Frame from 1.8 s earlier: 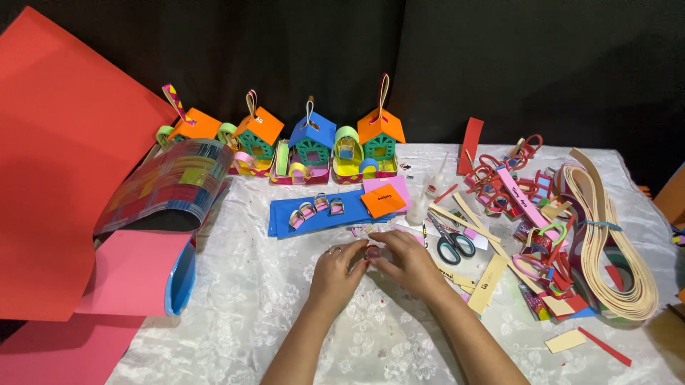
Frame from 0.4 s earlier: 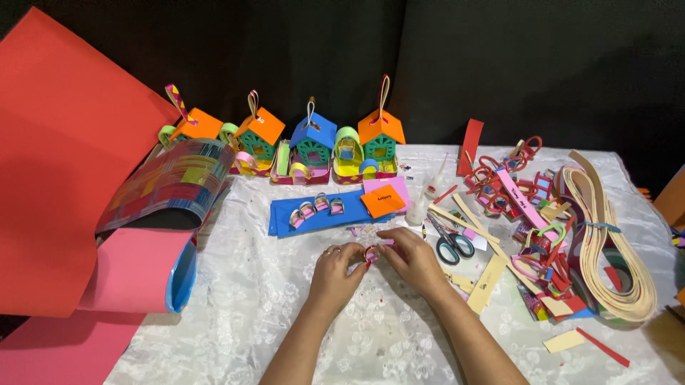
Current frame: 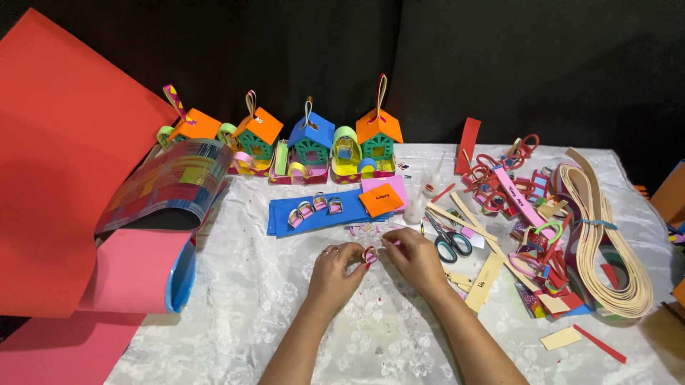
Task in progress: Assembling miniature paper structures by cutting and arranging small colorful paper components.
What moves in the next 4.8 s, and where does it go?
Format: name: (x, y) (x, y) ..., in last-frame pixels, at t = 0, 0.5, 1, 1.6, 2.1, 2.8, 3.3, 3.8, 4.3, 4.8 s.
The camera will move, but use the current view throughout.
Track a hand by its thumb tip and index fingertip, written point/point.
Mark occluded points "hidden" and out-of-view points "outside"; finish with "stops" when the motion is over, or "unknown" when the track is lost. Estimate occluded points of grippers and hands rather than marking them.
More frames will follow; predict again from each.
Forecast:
small white glue bottle: (415, 209) (414, 208) (410, 225) (412, 232) (394, 246) (387, 253) (395, 247) (407, 243) (399, 246) (396, 251)
right hand: (385, 246)/(382, 237) (411, 216)/(425, 197) (413, 232)/(417, 220) (407, 241)/(411, 229) (388, 260)/(392, 242) (380, 265)/(385, 248) (391, 261)/(394, 245) (399, 253)/(404, 237) (391, 259)/(395, 242) (391, 265)/(392, 249)

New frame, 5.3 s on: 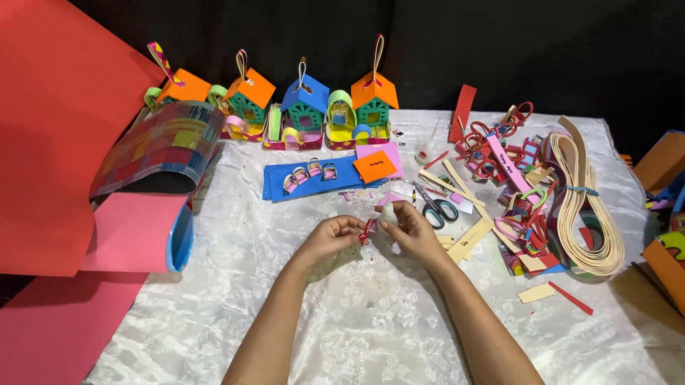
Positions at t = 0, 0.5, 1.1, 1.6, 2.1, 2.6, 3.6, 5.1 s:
small red and pink paper basket: (366, 230) (368, 228) (358, 218) (358, 219) (358, 220) (357, 220) (358, 221) (361, 232)
small white glue bottle: (389, 214) (380, 218) (406, 211) (407, 212) (405, 212) (405, 211) (414, 191) (404, 179)
left hand: (364, 239)/(368, 226) (371, 232)/(370, 225) (358, 225)/(361, 220) (359, 226)/(362, 222) (361, 227)/(363, 223) (360, 227)/(362, 222) (363, 230)/(364, 224) (361, 241)/(365, 239)
right hand: (380, 227)/(380, 211) (376, 233)/(375, 218) (412, 215)/(405, 203) (417, 206)/(410, 202) (415, 206)/(406, 202) (416, 208)/(409, 203) (410, 200)/(420, 190) (378, 217)/(374, 206)

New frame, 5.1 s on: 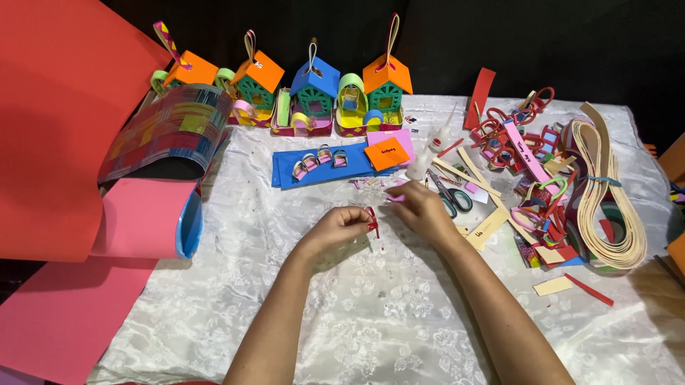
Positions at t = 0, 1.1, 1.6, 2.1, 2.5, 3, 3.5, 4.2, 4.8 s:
tiny pink paper piece: (396, 199) (379, 228) (376, 228) (377, 229) (377, 230) (377, 230) (376, 230) (376, 230) hidden
right hand: (390, 206)/(386, 196) (379, 223)/(376, 217) (383, 223)/(376, 214) stops

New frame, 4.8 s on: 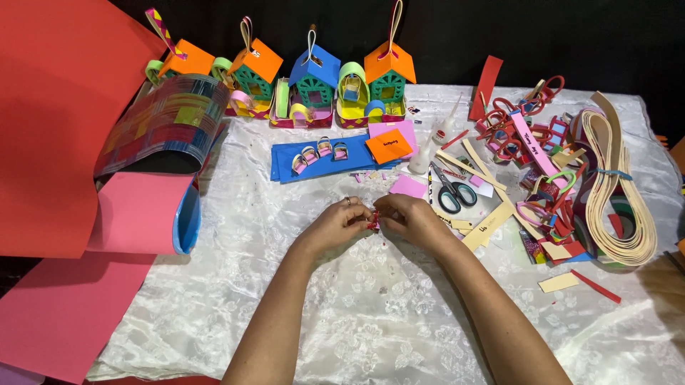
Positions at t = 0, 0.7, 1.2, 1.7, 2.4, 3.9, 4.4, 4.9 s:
left hand: (371, 229)/(371, 225) (369, 226)/(370, 224) (368, 225)/(369, 222) (368, 225)/(369, 222) (369, 230)/(369, 221) (362, 220)/(368, 196) stops

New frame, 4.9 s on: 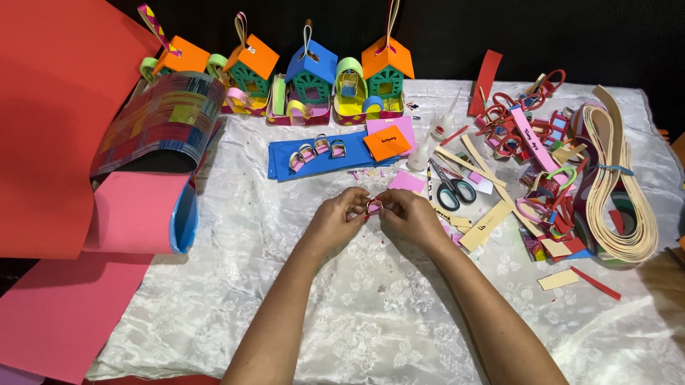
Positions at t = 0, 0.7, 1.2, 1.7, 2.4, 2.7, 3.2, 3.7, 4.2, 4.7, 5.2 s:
left hand: (364, 220)/(368, 195) (364, 218)/(371, 193) (368, 223)/(375, 194) (372, 227)/(374, 191) (374, 220)/(373, 188) (373, 218)/(371, 186) (379, 225)/(377, 189) (374, 218)/(372, 183) (369, 203)/(375, 198) (369, 217)/(370, 195) (364, 214)/(369, 193)

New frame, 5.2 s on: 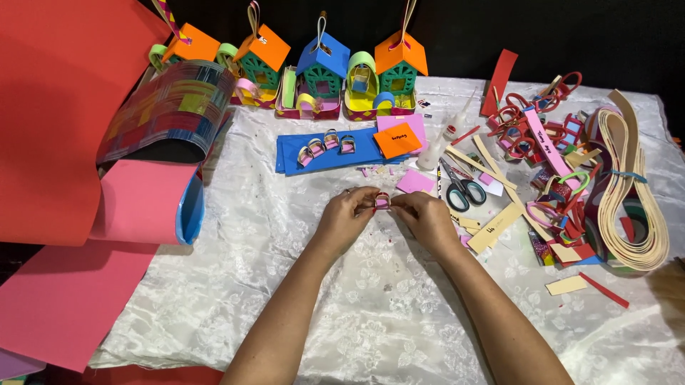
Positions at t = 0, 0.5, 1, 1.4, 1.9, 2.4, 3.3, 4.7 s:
left hand: (372, 211)/(378, 191) (371, 212)/(379, 192) (370, 214)/(379, 190) (372, 212)/(381, 194) (372, 212)/(381, 195) (371, 213)/(379, 191) (372, 215)/(381, 193) (379, 217)/(384, 214)

